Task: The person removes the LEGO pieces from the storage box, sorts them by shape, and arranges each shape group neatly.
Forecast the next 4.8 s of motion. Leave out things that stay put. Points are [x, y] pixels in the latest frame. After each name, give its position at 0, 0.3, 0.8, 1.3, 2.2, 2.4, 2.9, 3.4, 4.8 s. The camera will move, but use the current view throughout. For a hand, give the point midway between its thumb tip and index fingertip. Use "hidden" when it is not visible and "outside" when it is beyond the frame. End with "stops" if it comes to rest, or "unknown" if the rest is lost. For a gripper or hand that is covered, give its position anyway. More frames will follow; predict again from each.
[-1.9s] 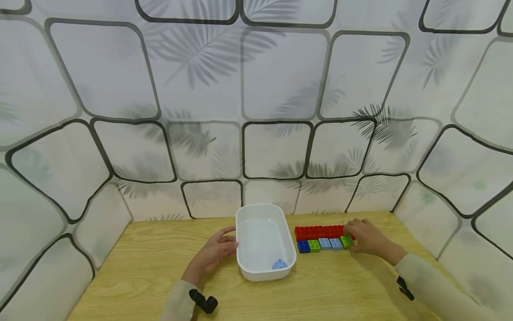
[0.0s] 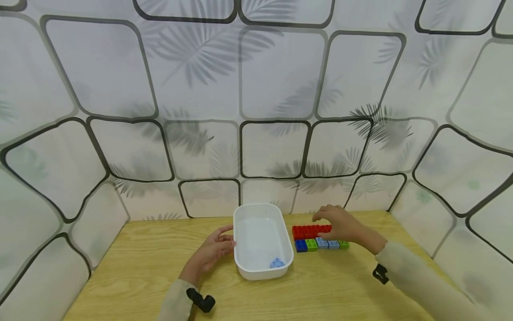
light blue LEGO brick: [277, 263] [277, 263] [277, 263] [277, 263] [267, 255] [266, 254] [263, 249] [270, 235] [347, 227]
right hand: [315, 229] [290, 233] [275, 253] [274, 261] [266, 257] [264, 257] [261, 250] [269, 235] [344, 228]

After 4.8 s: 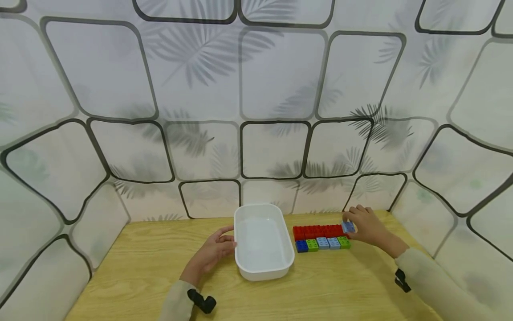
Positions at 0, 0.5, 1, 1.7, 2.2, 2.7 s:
light blue LEGO brick: [348, 227] [354, 234] [355, 239] stops
right hand: [345, 228] [351, 236] [351, 242] stops

